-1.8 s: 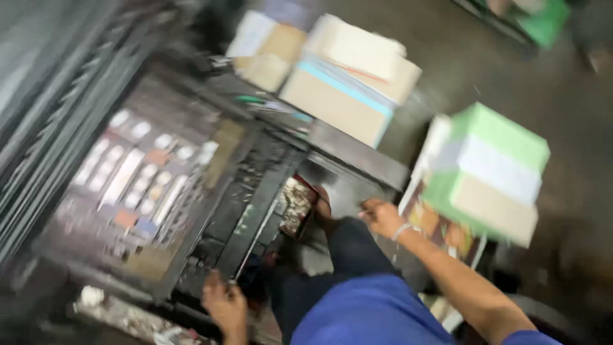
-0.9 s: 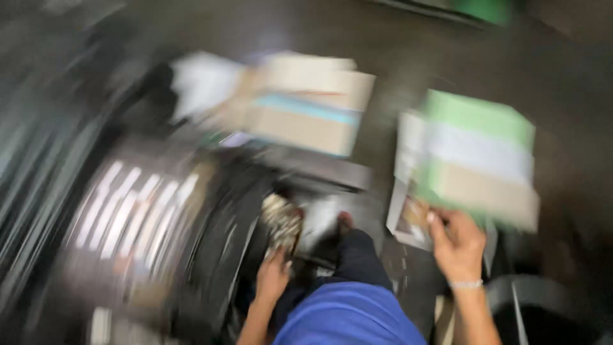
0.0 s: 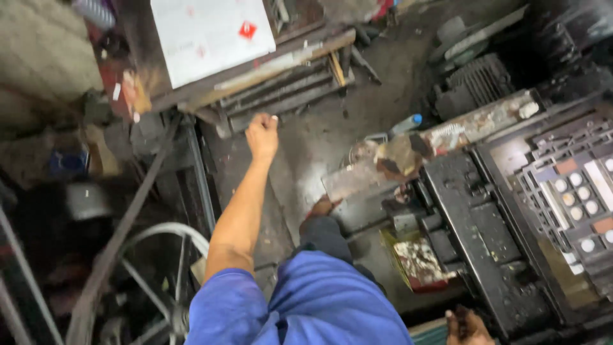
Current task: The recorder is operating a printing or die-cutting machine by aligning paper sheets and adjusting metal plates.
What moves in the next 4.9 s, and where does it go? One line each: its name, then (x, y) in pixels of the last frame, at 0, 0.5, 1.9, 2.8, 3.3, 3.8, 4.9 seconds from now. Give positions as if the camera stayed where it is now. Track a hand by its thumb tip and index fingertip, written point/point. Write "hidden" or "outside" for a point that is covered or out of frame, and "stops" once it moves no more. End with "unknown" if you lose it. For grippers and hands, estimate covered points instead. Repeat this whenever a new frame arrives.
white paper sheet with red hazard labels: (213, 36) (238, 42) (610, 333) (599, 247) (606, 244) (605, 244) (607, 239)
left hand: (274, 119)/(269, 120) (278, 72)/(270, 50) (510, 226)/(532, 250) (541, 214)/(547, 203) (554, 205)/(555, 200) (544, 206)/(541, 203) (548, 203)/(547, 202)
right hand: (450, 310)/(458, 306) (420, 292)/(427, 286) outside outside outside outside outside

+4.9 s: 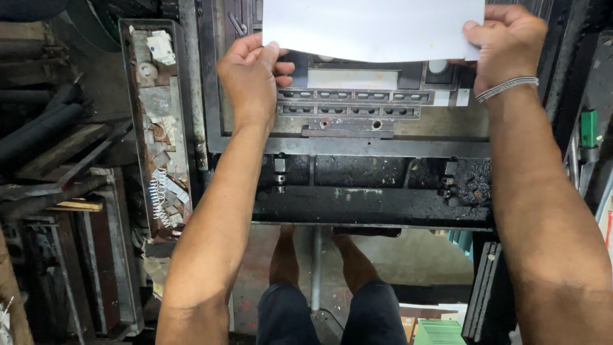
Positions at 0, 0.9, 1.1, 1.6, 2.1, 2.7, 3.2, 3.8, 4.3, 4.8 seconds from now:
white paper sheet with red hazard labels: (372, 27) (358, 168) stops
left hand: (273, 44)/(273, 38) (285, 211)/(273, 220) (284, 138)/(286, 119) (287, 79)/(291, 65) (290, 82)/(292, 67) (285, 86)/(289, 64) (285, 84)/(291, 61) (286, 85)/(292, 62) (287, 82)/(290, 59) (290, 106)/(288, 87)
right hand: (470, 22)/(472, 11) (463, 165)/(476, 157) (425, 114)/(438, 97) (386, 88)/(396, 51) (383, 92)/(392, 54) (383, 94)/(391, 59) (382, 85)/(399, 71) (389, 102)/(392, 88) (386, 84)/(382, 77) (359, 80)/(360, 73)

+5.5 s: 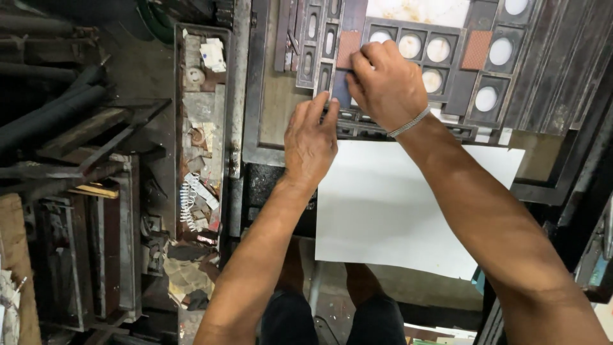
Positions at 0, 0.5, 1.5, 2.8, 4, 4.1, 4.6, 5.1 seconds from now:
white paper sheet with red hazard labels: (402, 209) (402, 209) (407, 214) (326, 157) (338, 161) (339, 164) (349, 168) (362, 158)
left hand: (330, 124)/(334, 101) (330, 121)/(333, 103) (293, 201)/(275, 180) (252, 131)/(243, 107) (246, 125)/(240, 110) (246, 124)/(241, 109) (254, 123)/(241, 95) (297, 167)/(285, 110)
right hand: (348, 78)/(352, 62) (352, 75)/(358, 63) (502, 219)/(509, 223) (458, 107)/(467, 89) (444, 112)/(459, 105) (444, 112)/(459, 105) (446, 102)/(469, 102) (460, 103)/(469, 96)

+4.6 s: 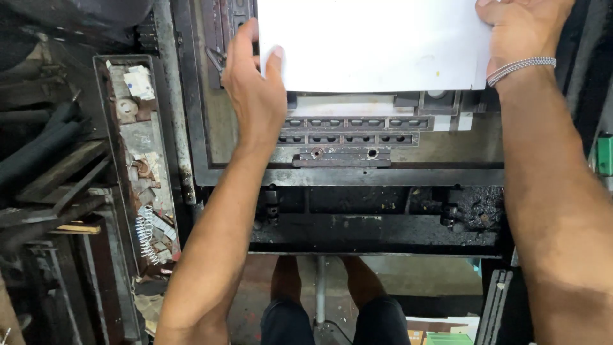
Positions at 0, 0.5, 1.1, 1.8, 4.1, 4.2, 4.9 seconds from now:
white paper sheet with red hazard labels: (375, 40) (389, 40) (392, 30) (409, 21) outside outside outside
left hand: (272, 52)/(256, 23) (321, 102)/(302, 34) (319, 71)/(296, 27) (311, 66)/(293, 11) outside outside outside
right hand: (480, 1)/outside outside outside/(516, 6) (513, 131)/(519, 128) (410, 329)/(418, 314) (410, 332)/(417, 316) (439, 333)/(443, 315)

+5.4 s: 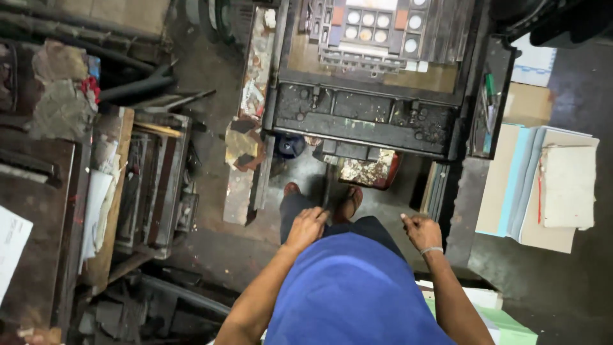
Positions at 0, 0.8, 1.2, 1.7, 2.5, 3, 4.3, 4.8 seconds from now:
long flat dark metal spacer strip: hidden hidden (309, 13) (309, 13) hidden hidden (296, 28) (297, 3)
small metal quoin key: (259, 56) (259, 56) (259, 56) (276, 55) (303, 54) (300, 49) (314, 61) hidden
left hand: (321, 223)/(325, 214) (288, 70)/(282, 59) (301, 44)/(297, 19) (311, 51)/(301, 24) (307, 74)/(291, 39) (306, 75)/(290, 38) (307, 69)/(308, 44) (303, 46)/(307, 32)
right hand: (402, 218)/(408, 230) (414, 242)/(420, 244) (393, 255)/(396, 259) (397, 269)/(401, 274) (305, 54)/(309, 46) (304, 44)/(297, 33) (365, 195)/(367, 192) (397, 266)/(401, 264)

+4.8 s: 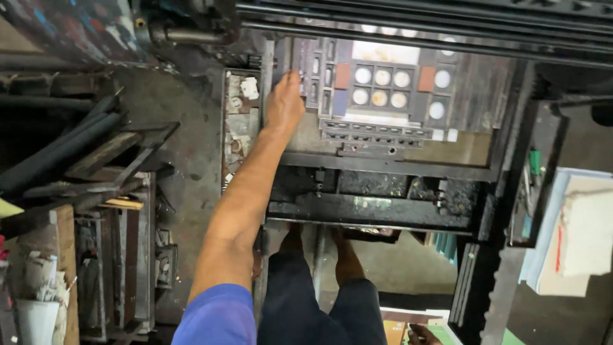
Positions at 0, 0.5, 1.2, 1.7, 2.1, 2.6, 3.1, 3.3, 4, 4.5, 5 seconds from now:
long flat dark metal spacer strip: (295, 59) (260, 81) outside outside outside outside hidden hidden hidden hidden hidden
left hand: (293, 92)/(297, 71) (251, 117)/(239, 103) outside outside outside outside outside outside outside outside outside
right hand: (409, 327)/(412, 321) (415, 306)/(416, 300) (363, 320)/(361, 290) outside outside outside unknown

